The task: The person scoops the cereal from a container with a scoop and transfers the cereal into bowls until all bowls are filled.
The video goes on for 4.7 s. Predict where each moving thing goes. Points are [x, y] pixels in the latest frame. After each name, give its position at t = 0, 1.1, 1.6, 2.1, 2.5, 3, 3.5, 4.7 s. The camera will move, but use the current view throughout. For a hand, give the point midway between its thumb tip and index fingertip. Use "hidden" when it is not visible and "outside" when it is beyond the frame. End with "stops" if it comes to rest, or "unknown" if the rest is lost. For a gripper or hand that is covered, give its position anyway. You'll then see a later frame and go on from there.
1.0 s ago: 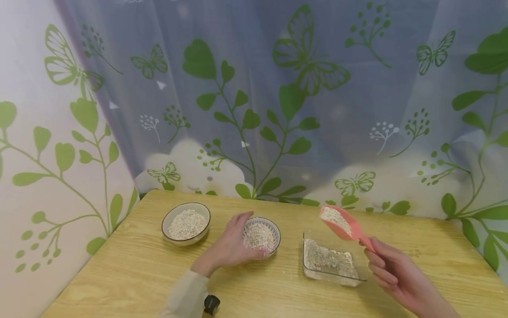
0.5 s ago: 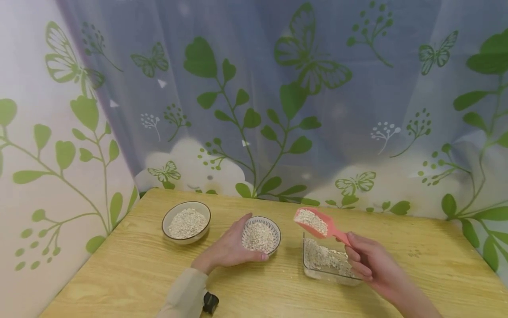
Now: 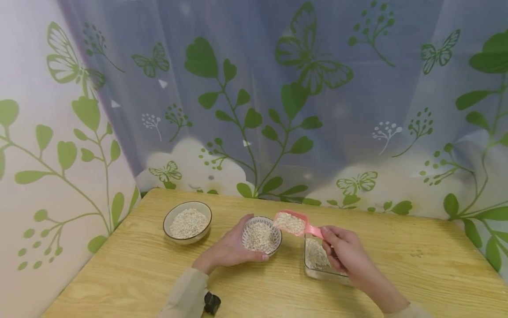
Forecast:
pink plastic scoop: [295, 224] [271, 230] [272, 224] [276, 229] [282, 225] [301, 222] [322, 231] [348, 256]
left hand: [260, 229] [259, 229] [259, 230] [259, 229] [262, 229] [267, 231] [276, 231] [319, 244]
right hand: [317, 229] [284, 233] [286, 232] [289, 231] [303, 226] [325, 227] [346, 236] [362, 251]

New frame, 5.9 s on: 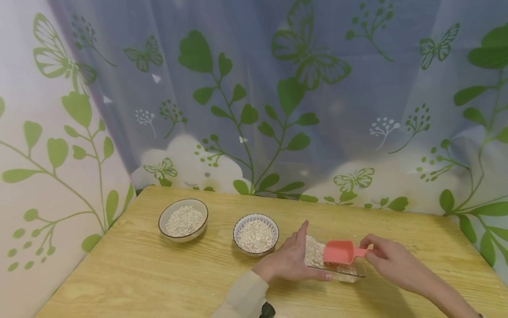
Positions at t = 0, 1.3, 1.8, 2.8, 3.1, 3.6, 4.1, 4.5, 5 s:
pink plastic scoop: [342, 253] [324, 253] [329, 250] [347, 232] [347, 228] [340, 222] [316, 222] [294, 223] [276, 227]
left hand: [316, 241] [315, 240] [315, 239] [314, 236] [310, 225] [265, 219] [250, 226] stops
right hand: [355, 248] [337, 246] [345, 245] [365, 238] [365, 235] [359, 229] [334, 226] [313, 224] [291, 226]

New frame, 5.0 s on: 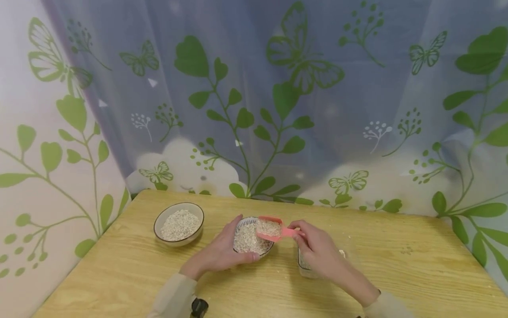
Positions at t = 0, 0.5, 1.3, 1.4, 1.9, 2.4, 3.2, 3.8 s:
pink plastic scoop: [272, 230] [265, 226] [266, 223] [265, 223] [265, 224] [275, 224] [306, 231] [335, 251]
right hand: [287, 229] [285, 235] [283, 231] [283, 231] [282, 232] [289, 226] [324, 230] [354, 243]

